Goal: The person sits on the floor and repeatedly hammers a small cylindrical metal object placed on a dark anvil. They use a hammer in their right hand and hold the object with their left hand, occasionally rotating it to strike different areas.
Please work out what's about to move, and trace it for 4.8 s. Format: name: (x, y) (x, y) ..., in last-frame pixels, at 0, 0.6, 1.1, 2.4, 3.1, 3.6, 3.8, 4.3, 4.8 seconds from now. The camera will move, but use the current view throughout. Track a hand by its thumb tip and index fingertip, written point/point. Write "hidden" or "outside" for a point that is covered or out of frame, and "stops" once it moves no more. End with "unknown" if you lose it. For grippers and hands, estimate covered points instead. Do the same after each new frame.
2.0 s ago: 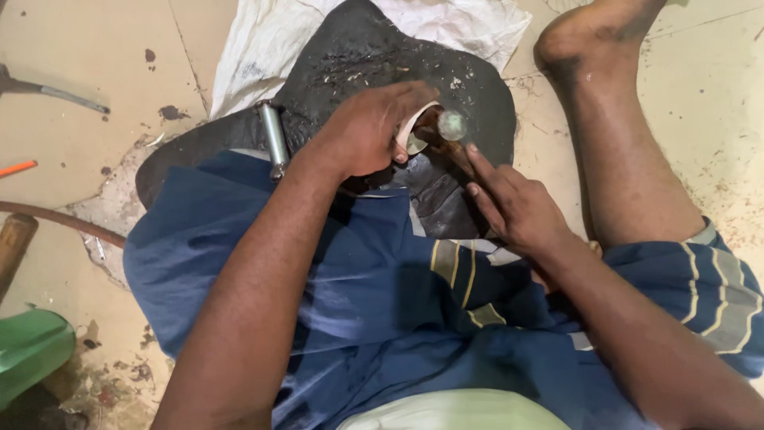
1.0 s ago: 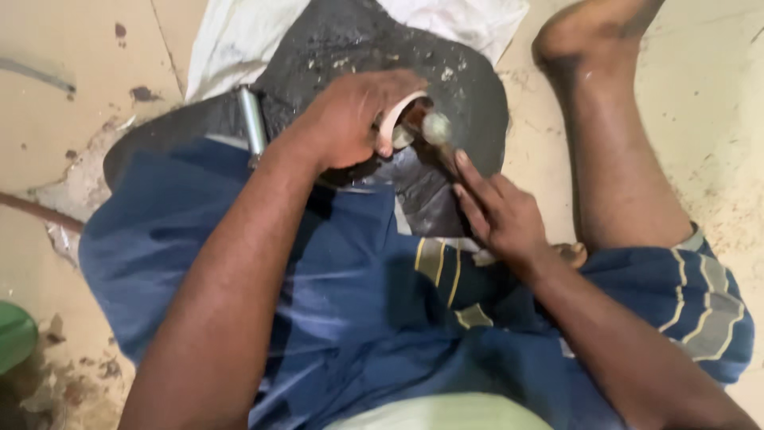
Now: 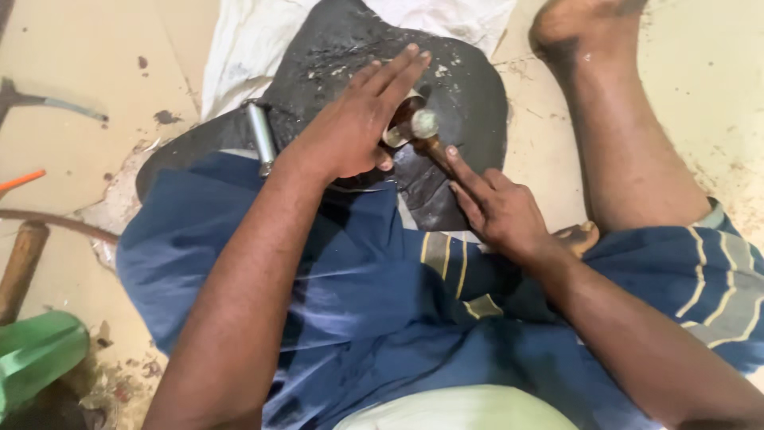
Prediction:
wooden-handled hammer: (436, 148) (452, 155) (443, 137) (448, 149) (492, 162) (460, 142) (457, 156) (486, 157) (492, 166)
small hollow pale metal cylinder: (402, 121) (398, 120) (401, 121) (410, 128) (417, 121) (420, 128) (427, 120) (419, 126) (445, 131)
left hand: (383, 160)/(412, 74) (393, 153)/(418, 73) (408, 139)/(441, 48) (401, 130)/(448, 42) (403, 157)/(435, 74) (413, 137)/(457, 40) (405, 181)/(449, 94) (414, 169)/(445, 78) (438, 180)/(470, 92)
right hand: (455, 196)/(450, 155) (462, 180)/(467, 139) (470, 175)/(470, 129) (477, 182)/(471, 139) (497, 193)/(512, 157) (492, 190)/(491, 141) (484, 217)/(478, 180) (514, 200)/(522, 156) (509, 222)/(515, 179)

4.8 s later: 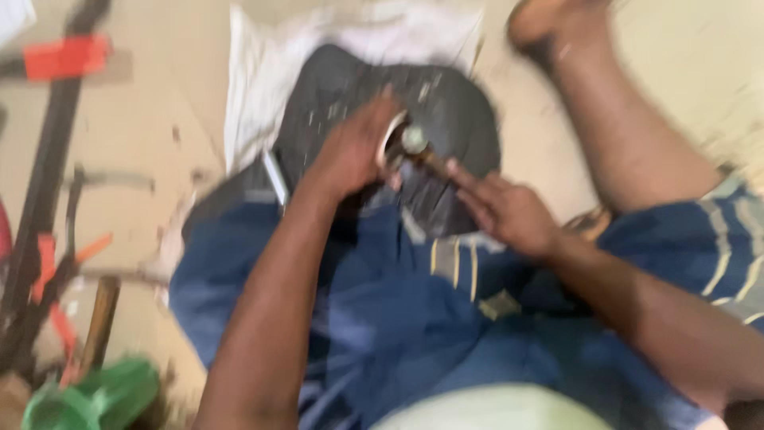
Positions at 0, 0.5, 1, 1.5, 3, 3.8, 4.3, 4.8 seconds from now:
wooden-handled hammer: (433, 161) (471, 171) (437, 149) (430, 189) (460, 201) (470, 171) (457, 164) (444, 158)
small hollow pale metal cylinder: (392, 140) (389, 151) (394, 141) (396, 163) (393, 172) (402, 158) (414, 146) (406, 135)
left hand: (398, 184)/(402, 103) (385, 186)/(401, 115) (395, 175)/(411, 88) (400, 215)/(410, 117) (397, 222)/(411, 144) (395, 180)/(416, 104) (409, 192)/(415, 129) (403, 186)/(421, 100)
right hand: (464, 210)/(452, 168) (483, 201)/(490, 174) (482, 194)/(470, 154) (470, 234)/(452, 203) (480, 228)/(481, 214) (507, 207)/(511, 172) (497, 226)/(475, 183) (494, 212)/(474, 170)

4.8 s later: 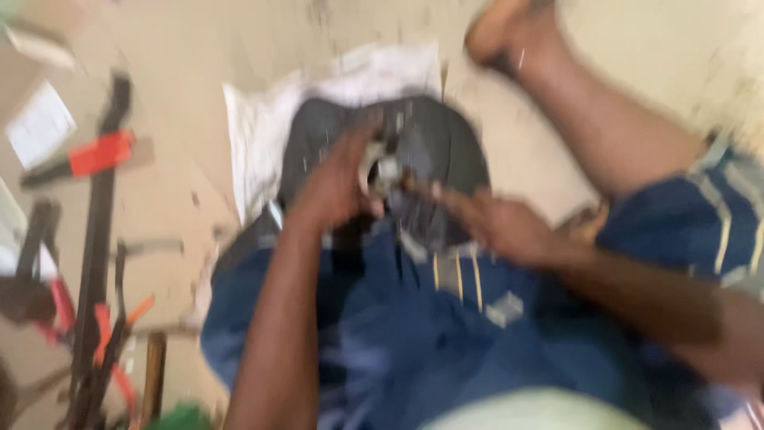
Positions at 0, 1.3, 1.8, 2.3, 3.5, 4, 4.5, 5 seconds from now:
wooden-handled hammer: (418, 186) (426, 214) (429, 217) (413, 193) (431, 190) (441, 202) (426, 199) (434, 176)
small hollow pale metal cylinder: (376, 171) (381, 204) (374, 203) (375, 181) (389, 177) (383, 194) (384, 180) (388, 163)
left hand: (381, 216)/(385, 139) (384, 254)/(383, 183) (388, 234)/(381, 170) (397, 196)/(380, 123) (399, 185)/(382, 111) (395, 237)/(379, 163) (410, 193)/(397, 112) (398, 214)/(387, 141)
right hand: (475, 230)/(447, 193) (467, 263)/(448, 228) (460, 240)/(456, 214) (465, 224)/(442, 189) (480, 237)/(453, 200) (473, 239)/(464, 222) (478, 225)/(457, 190) (475, 227)/(457, 186)

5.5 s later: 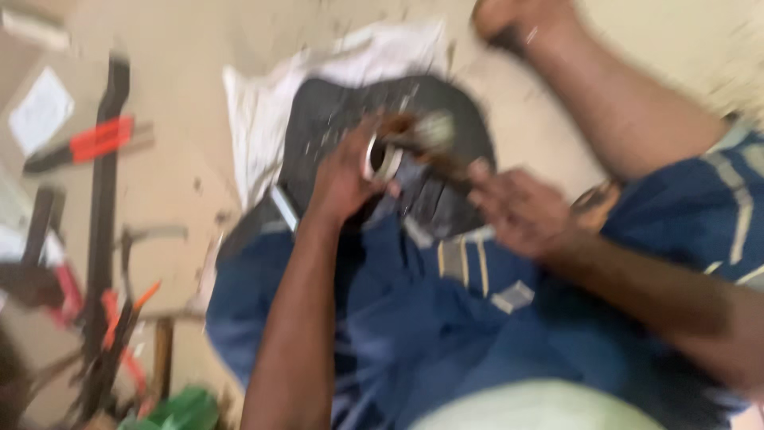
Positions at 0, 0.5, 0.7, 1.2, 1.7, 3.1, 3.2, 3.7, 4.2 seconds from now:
wooden-handled hammer: (444, 161) (430, 141) (430, 155) (439, 140) (449, 148) (416, 190) (423, 152) (419, 151) (385, 135)
small hollow pale metal cylinder: (381, 156) (387, 129) (382, 138) (385, 127) (398, 129) (373, 177) (377, 139) (374, 134) (349, 124)
left hand: (403, 193)/(390, 119) (407, 143)/(391, 44) (397, 198)/(380, 104) (402, 163)/(402, 56) (405, 195)/(393, 115) (400, 145)/(381, 63) (388, 186)/(374, 114) (381, 179)/(380, 103) (349, 161)/(346, 99)
right hand: (478, 193)/(467, 172) (486, 178)/(462, 140) (482, 215)/(461, 181) (496, 175)/(477, 132) (486, 197)/(466, 166) (471, 218)/(441, 179) (467, 201)/(446, 164) (470, 193)/(448, 156) (421, 172)/(403, 142)

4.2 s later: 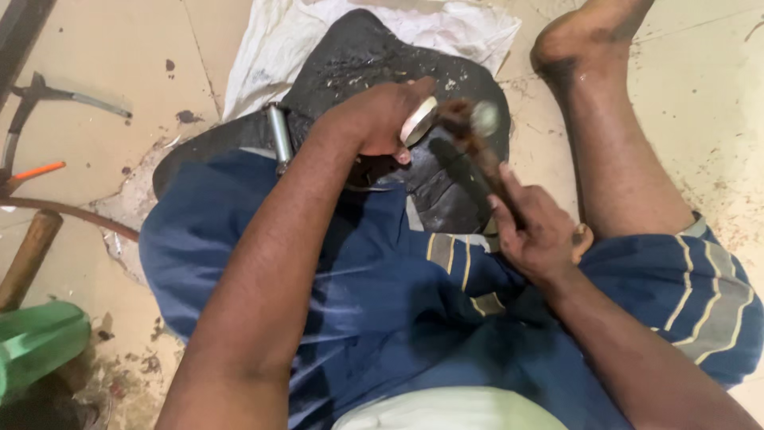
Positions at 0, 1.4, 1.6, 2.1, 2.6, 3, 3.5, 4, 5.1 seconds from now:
wooden-handled hammer: (480, 152) (452, 153) (460, 161) (478, 156) (506, 148) (452, 138) (497, 136) (448, 152) (474, 159)
small hollow pale metal cylinder: (417, 122) (433, 109) (431, 119) (420, 119) (423, 108) (422, 95) (422, 115) (420, 107) (424, 120)
left hand: (402, 158)/(424, 97) (450, 62)/(441, 83) (460, 62)/(450, 67) (410, 49)/(424, 101) (416, 51)/(425, 92) (407, 27)/(427, 75) (415, 50)/(425, 89) (410, 62)/(428, 89) (407, 85)/(419, 92)
right hand: (494, 198)/(505, 166) (467, 206)/(471, 174) (468, 210)/(481, 182) (482, 206)/(491, 172) (485, 190)/(492, 172) (467, 187)/(469, 150) (496, 177)/(510, 149) (473, 204)/(469, 168) (474, 200)/(481, 171)

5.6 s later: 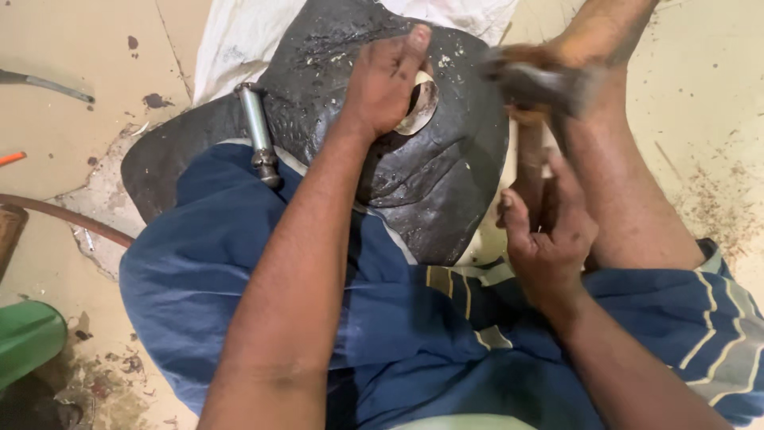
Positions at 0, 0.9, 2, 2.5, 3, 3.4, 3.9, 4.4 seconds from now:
wooden-handled hammer: (532, 129) (449, 149) (488, 155) (454, 150) (460, 150) (477, 146) (503, 158) (476, 162)
small hollow pale metal cylinder: (417, 103) (411, 108) (419, 101) (426, 97) (423, 98) (428, 103) (429, 90) (430, 110)
left hand: (416, 29)/(418, 70) (422, 29)/(436, 10) (413, 66)/(419, 78) (423, 6)/(442, 54) (417, 27)/(428, 39) (411, 12)/(444, 56) (418, 76)/(423, 62) (419, 20)/(445, 55)
right hand: (509, 190)/(543, 149) (470, 195)/(478, 145) (483, 212)/(492, 175) (473, 193)/(476, 147) (480, 207)/(492, 168) (501, 198)/(517, 156) (498, 223)/(504, 201) (499, 205)/(512, 166)

